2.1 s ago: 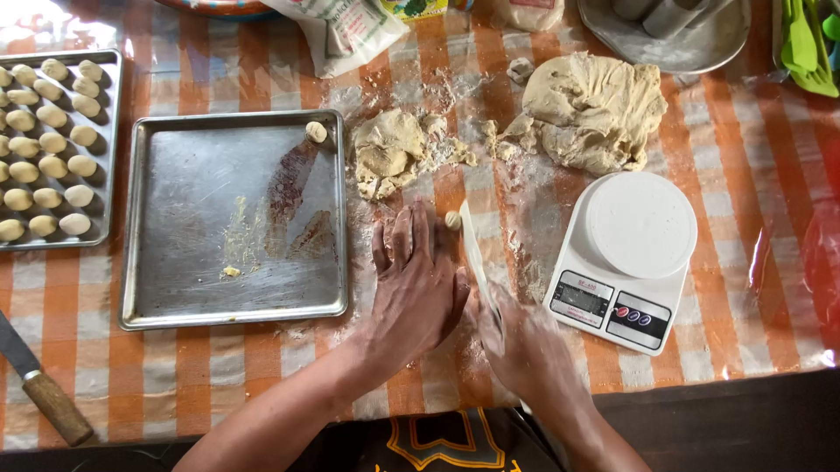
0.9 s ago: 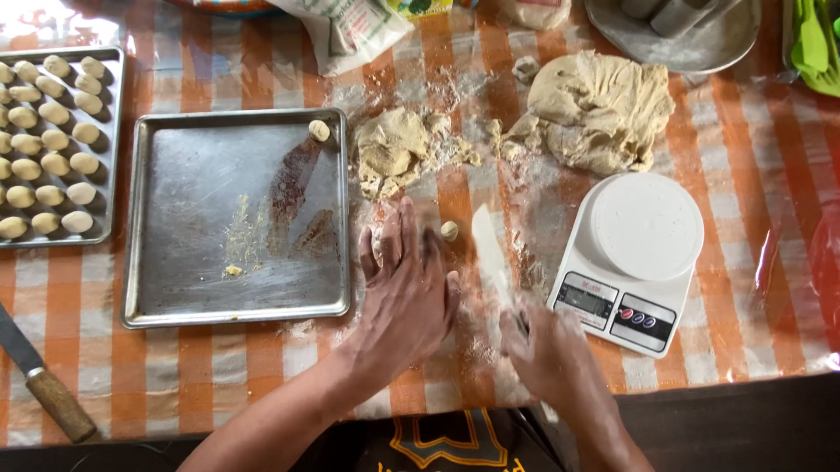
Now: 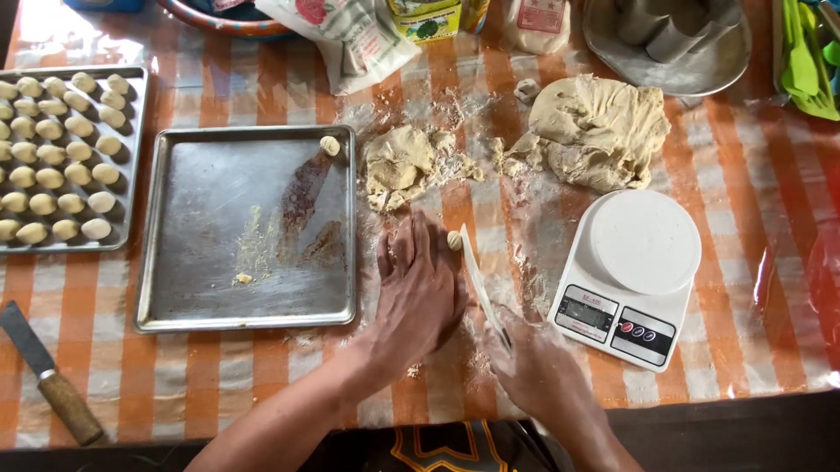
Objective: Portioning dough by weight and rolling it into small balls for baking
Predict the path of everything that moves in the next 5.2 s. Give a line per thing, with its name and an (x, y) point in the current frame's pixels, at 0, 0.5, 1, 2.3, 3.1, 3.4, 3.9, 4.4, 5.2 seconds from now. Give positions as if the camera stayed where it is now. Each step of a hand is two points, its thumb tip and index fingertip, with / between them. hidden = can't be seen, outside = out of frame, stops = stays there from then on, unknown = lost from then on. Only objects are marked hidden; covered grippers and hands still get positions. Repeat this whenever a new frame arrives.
white plastic spatula: (483, 299) (506, 277) (510, 269) (484, 244) (494, 257) stops
small dough ball: (454, 240) (427, 225) (397, 209) (332, 164) stops
small piece of dough: hidden hidden hidden hidden (633, 121) (723, 55) (501, 198) (502, 221) (559, 192)
left hand: (426, 266)/(443, 231) (453, 253)/(461, 213) (407, 219)/(403, 190) (415, 240)/(414, 225) (423, 277)/(433, 241) (424, 267)/(435, 242) (484, 237)/(483, 191) (478, 235)/(484, 222) (492, 214)/(490, 219)
right hand: (484, 339)/(494, 304) (511, 307)/(523, 325) (511, 302)/(508, 292) (494, 302)/(513, 255) (654, 121)/(651, 113) (730, 45)/(746, 22) (499, 208)/(504, 179) (490, 231)/(486, 224) (562, 192)/(558, 180)

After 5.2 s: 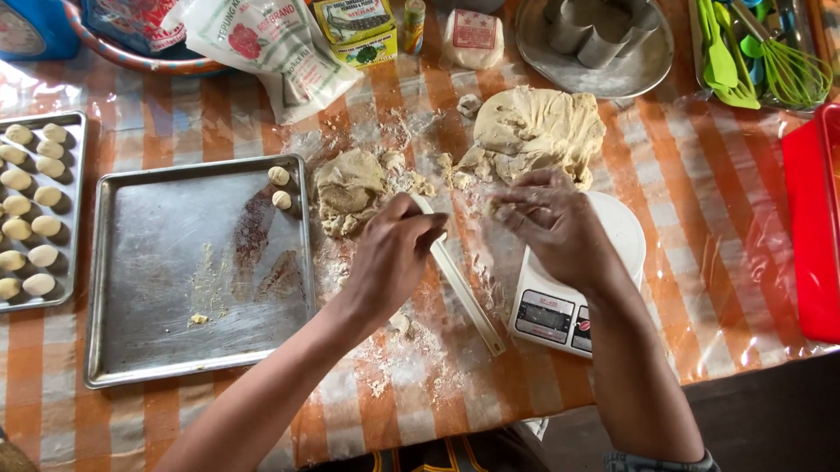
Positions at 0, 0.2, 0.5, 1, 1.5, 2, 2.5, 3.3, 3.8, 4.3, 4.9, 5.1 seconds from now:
small piece of dough: (500, 208) (495, 202) (506, 199) (498, 206) (493, 207) (492, 206) (482, 212) (473, 210) (493, 217) (502, 198) (502, 195) (496, 192)
left hand: (441, 235)/(441, 240) (457, 218)/(465, 226) (456, 210)/(462, 213) (451, 213)/(455, 205) (444, 222)/(453, 214) (446, 227)/(454, 215) (478, 219)/(476, 195) (467, 218)/(463, 195) (442, 213)/(452, 211) (441, 221)/(450, 220) (443, 218)/(464, 202) (480, 209)/(481, 175)
right hand: (502, 208)/(499, 197) (513, 211)/(506, 192) (517, 207)/(514, 186) (504, 217)/(501, 196) (501, 216)/(498, 198) (500, 215)/(492, 203) (488, 228)/(480, 204) (468, 224)/(467, 212) (488, 227)/(488, 206) (495, 214)/(503, 187) (500, 213)/(507, 182) (493, 216)/(500, 183)

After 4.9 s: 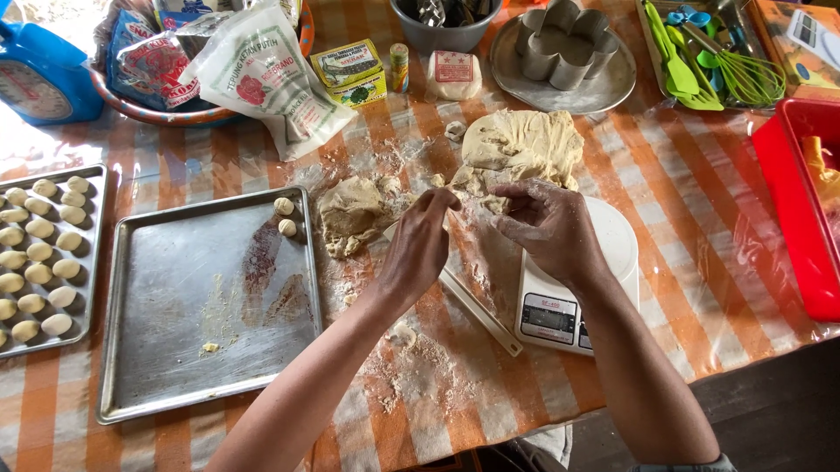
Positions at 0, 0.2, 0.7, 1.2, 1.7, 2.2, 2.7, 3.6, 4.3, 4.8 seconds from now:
small piece of dough: (493, 205) (488, 202) (480, 201) (533, 216) (587, 232) (587, 232) (585, 232) (564, 216) (506, 229) (464, 239)
left hand: (439, 229)/(458, 211) (472, 214)/(470, 183) (456, 212)/(462, 196) (440, 265)/(447, 244) (399, 322)/(405, 301) (398, 318)/(398, 305) (389, 308)/(387, 312) (391, 313)/(390, 317) (393, 316)/(392, 317) (432, 280)/(432, 268)
right hand: (492, 217)/(495, 189) (486, 220)/(489, 189) (487, 214)/(496, 193) (595, 194)/(604, 209) (682, 187)/(681, 175) (675, 206)/(666, 185) (577, 235)/(584, 213) (560, 226)/(556, 207) (436, 197)/(441, 197) (468, 239)/(462, 217)

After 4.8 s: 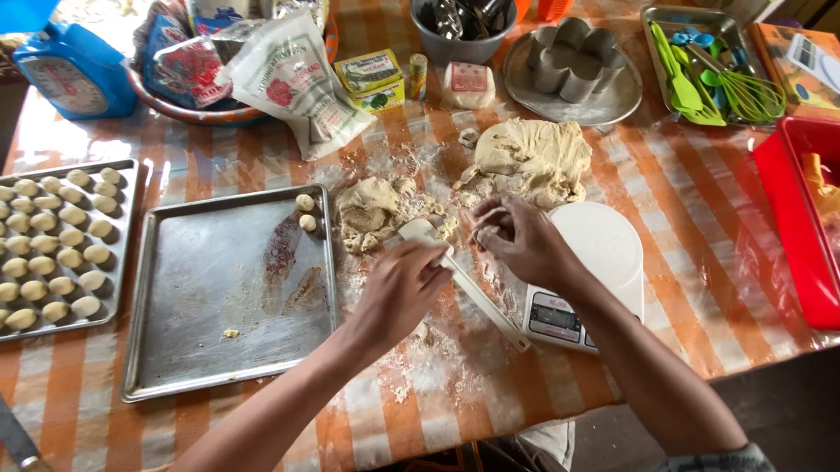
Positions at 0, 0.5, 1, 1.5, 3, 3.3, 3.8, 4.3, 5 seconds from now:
small piece of dough: (478, 236) (488, 226) (498, 216) hidden (611, 232) (601, 245) stops
left hand: (447, 274)/(447, 263) (461, 243)/(459, 242) (454, 235)/(452, 240) (450, 245)/(462, 194) (411, 309)/(422, 290) (413, 302)/(425, 283) (409, 296)/(423, 283) (414, 296)/(424, 283) (406, 298)/(397, 314)
right hand: (482, 236)/(476, 216) (468, 237)/(466, 232) (508, 220)/(502, 210) (468, 232)/(461, 196) (613, 223)/(610, 225) (624, 222)/(625, 217) (662, 215)/(663, 204) stops

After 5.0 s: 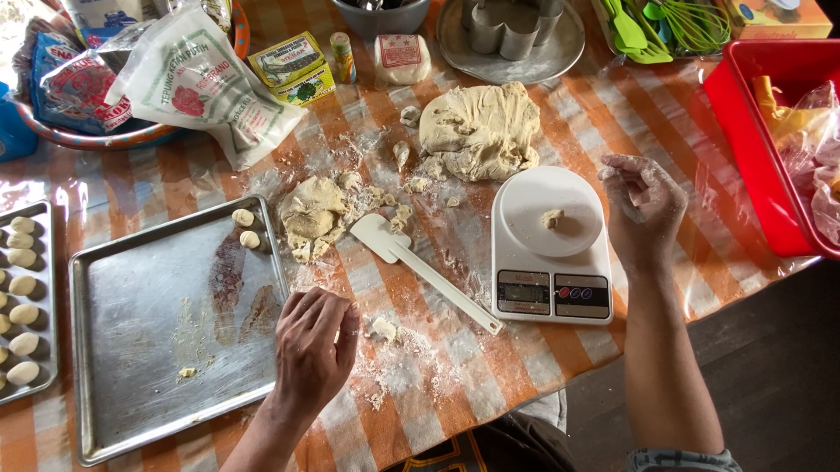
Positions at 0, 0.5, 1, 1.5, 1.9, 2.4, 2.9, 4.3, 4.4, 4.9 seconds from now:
white plastic spatula: (423, 269) (423, 269) (423, 269) (426, 268) (419, 292) (417, 311) (421, 289) (414, 287) (424, 270) (413, 279)
small piece of dough: (551, 218) (546, 223) (385, 266) (367, 266) (360, 267) (370, 269) (368, 272) (376, 247) stops
left hand: (354, 308)/(350, 325) (353, 304)/(351, 302) (382, 312)/(376, 270) (406, 314)/(364, 269) (385, 307)/(349, 260) (382, 299)/(346, 250) (385, 304)/(362, 273) (380, 304)/(348, 258) (379, 309)/(350, 259) (379, 311)/(356, 264)
right hand: (610, 170)/(607, 161) (551, 235)/(547, 214) (407, 277)/(394, 260) (443, 299)/(438, 266) (439, 347)/(428, 288) (442, 353)/(452, 362) (434, 334)/(431, 286) (432, 333)/(426, 283) (439, 310)/(434, 280) (435, 323)/(426, 284)

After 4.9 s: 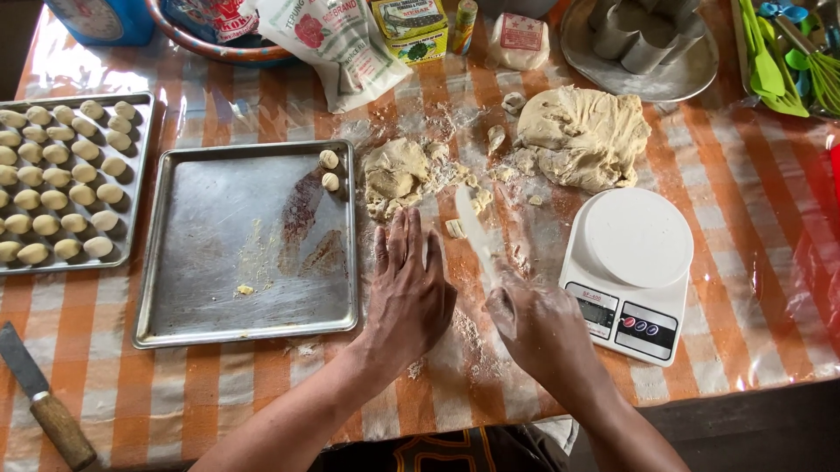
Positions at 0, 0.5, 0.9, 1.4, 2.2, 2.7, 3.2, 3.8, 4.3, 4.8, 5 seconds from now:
white plastic spatula: (487, 265) (496, 268) (485, 264) (489, 271) (494, 267) (499, 267) (499, 274) (478, 293) (493, 301) (498, 288) (481, 294)
small piece of dough: (455, 228) (457, 227) (455, 227) (455, 228) (458, 228) (458, 228) (456, 232) (452, 241) stops
left hand: (447, 286)/(435, 235) (448, 287)/(437, 237) (451, 289)/(438, 240) (450, 290)/(437, 240) (450, 289)/(437, 243) (450, 292)/(440, 242) (466, 291)/(453, 234) (466, 288)/(446, 242) (452, 283)/(436, 239) (462, 291)/(442, 238) (419, 288)/(460, 242)
right hand: (499, 315)/(498, 274) (501, 304)/(514, 307) (499, 310)/(498, 288) (495, 313)/(503, 299) (498, 316)/(507, 302) (505, 297)/(517, 301) (507, 300)/(505, 300) (490, 346)/(496, 310) (495, 342)/(502, 318) (503, 320)/(512, 323) (486, 344)/(493, 315)

